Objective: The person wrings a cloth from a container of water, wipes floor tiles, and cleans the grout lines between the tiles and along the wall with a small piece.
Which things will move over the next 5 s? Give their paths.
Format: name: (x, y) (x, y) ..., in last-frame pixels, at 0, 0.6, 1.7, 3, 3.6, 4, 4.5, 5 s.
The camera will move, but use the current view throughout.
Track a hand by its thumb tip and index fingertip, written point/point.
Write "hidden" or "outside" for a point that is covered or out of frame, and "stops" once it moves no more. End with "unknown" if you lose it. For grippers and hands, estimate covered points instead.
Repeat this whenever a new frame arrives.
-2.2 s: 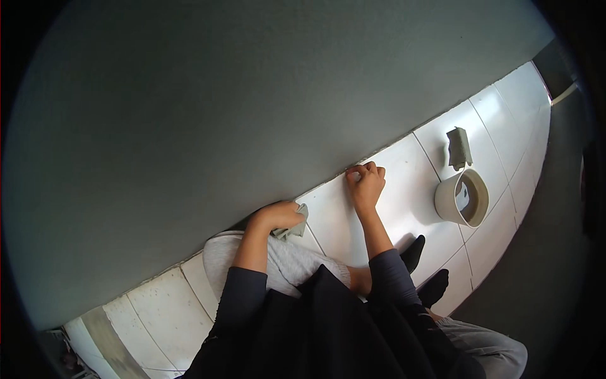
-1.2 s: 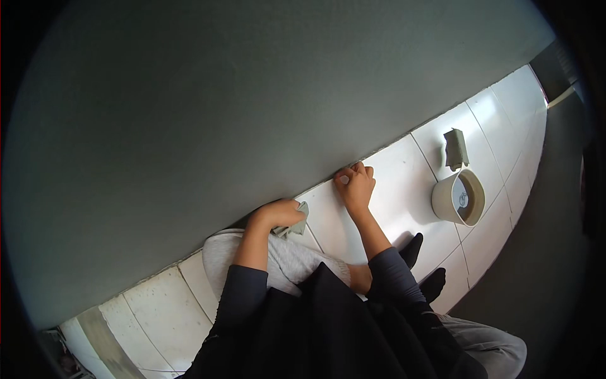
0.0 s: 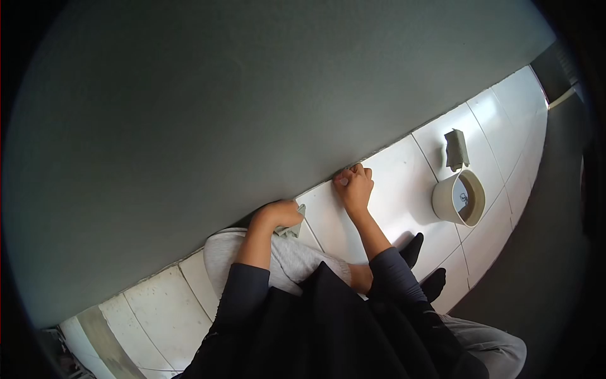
small scraping piece: (343, 180) (337, 183) (318, 194) (308, 199) (308, 200) (318, 194) (311, 199) (333, 185)
left hand: (298, 217)/(290, 214) (298, 219)/(290, 215) (284, 223)/(282, 222) stops
right hand: (337, 181)/(338, 178) (331, 182)/(334, 181) (315, 194)/(317, 192) (306, 198)/(310, 197) (306, 198)/(309, 196) (315, 192)/(317, 190) (308, 198)/(312, 196) (328, 185)/(332, 184)

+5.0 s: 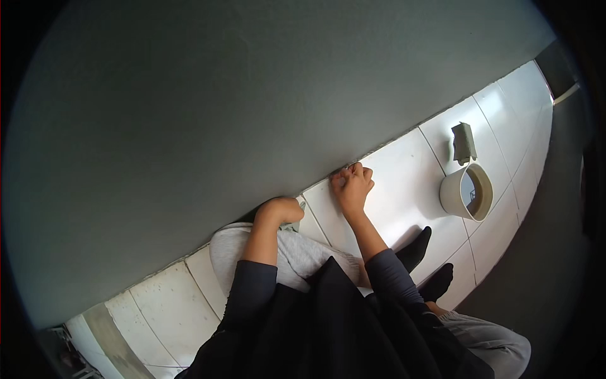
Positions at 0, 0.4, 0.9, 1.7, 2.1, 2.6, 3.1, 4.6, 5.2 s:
small scraping piece: (340, 179) (341, 177) (346, 176) (320, 213) (308, 198) (307, 198) (311, 202) hidden hidden
right hand: (336, 179)/(339, 177) (339, 176)/(342, 175) (343, 175)/(346, 174) (318, 216)/(319, 213) (311, 201)/(311, 200) (311, 200)/(310, 199) (313, 205)/(314, 204) (320, 218)/(321, 219) (322, 222)/(323, 222)

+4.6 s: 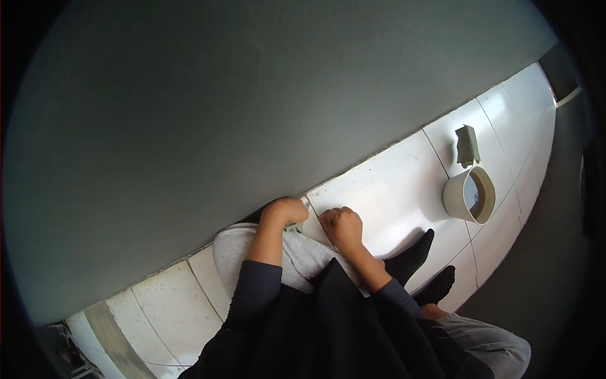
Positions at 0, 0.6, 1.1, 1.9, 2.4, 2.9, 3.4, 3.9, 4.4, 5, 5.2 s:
small scraping piece: hidden hidden hidden hidden hidden (338, 215) (337, 214) (320, 219) (328, 215) (325, 218) (322, 218)
right hand: (324, 219)/(325, 220) (326, 223)/(327, 224) (323, 222)/(324, 222) (313, 201)/(313, 201) (313, 199)/(313, 201) (339, 214)/(339, 214) (338, 217)/(336, 212) (322, 220)/(322, 216) (332, 218)/(332, 214) (326, 221)/(328, 219) (323, 219)/(325, 217)

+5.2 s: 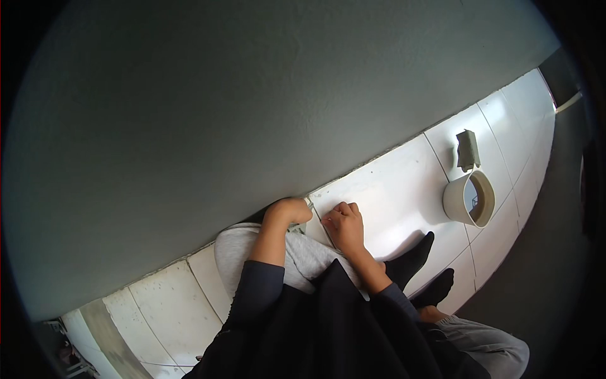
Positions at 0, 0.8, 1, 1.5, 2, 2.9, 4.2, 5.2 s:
small scraping piece: (324, 220) hidden hidden hidden hidden hidden (356, 183) (336, 200)
right hand: (325, 221)/(327, 219) (317, 205)/(317, 204) (325, 223)/(326, 222) (326, 225)/(327, 224) (325, 225)/(326, 224) (327, 194)/(330, 193) (356, 183)/(356, 183) (340, 203)/(338, 200)

